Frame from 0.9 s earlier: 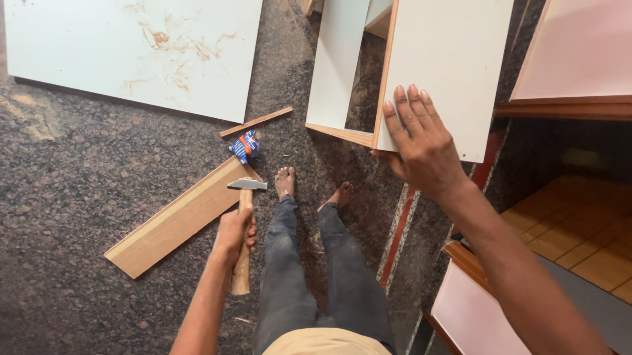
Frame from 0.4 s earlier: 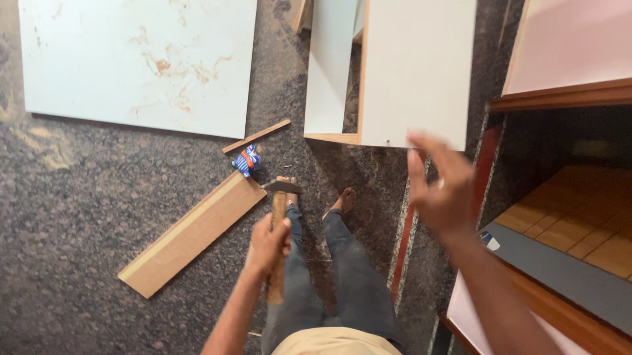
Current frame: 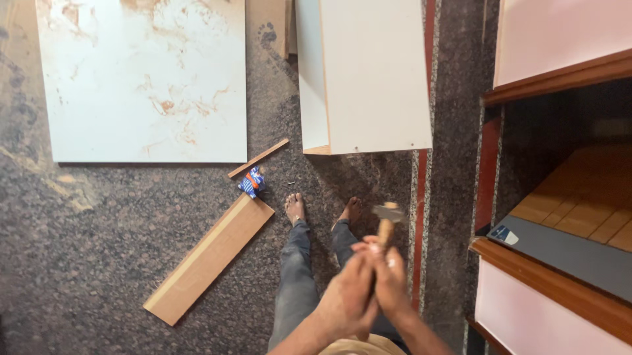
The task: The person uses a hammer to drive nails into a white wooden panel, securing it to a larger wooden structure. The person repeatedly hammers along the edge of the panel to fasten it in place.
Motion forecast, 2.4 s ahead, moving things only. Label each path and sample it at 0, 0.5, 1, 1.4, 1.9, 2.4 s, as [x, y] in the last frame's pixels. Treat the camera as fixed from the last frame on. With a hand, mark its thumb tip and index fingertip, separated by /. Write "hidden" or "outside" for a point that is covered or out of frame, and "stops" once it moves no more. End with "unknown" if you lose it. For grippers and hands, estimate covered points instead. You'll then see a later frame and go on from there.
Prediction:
wooden-handled hammer: [379, 252] [418, 269] [415, 248] [392, 205] [373, 193] [375, 154]
left hand: [379, 291]/[372, 249] [353, 157]/[320, 109] [327, 146]/[318, 116] [324, 124]/[336, 128] [323, 125]/[336, 128] [288, 199]/[294, 196]
right hand: [376, 247]/[367, 240] [407, 246]/[398, 244] [404, 260]/[400, 254] [385, 237]/[412, 200] [369, 222]/[383, 183] [392, 186]/[371, 184]

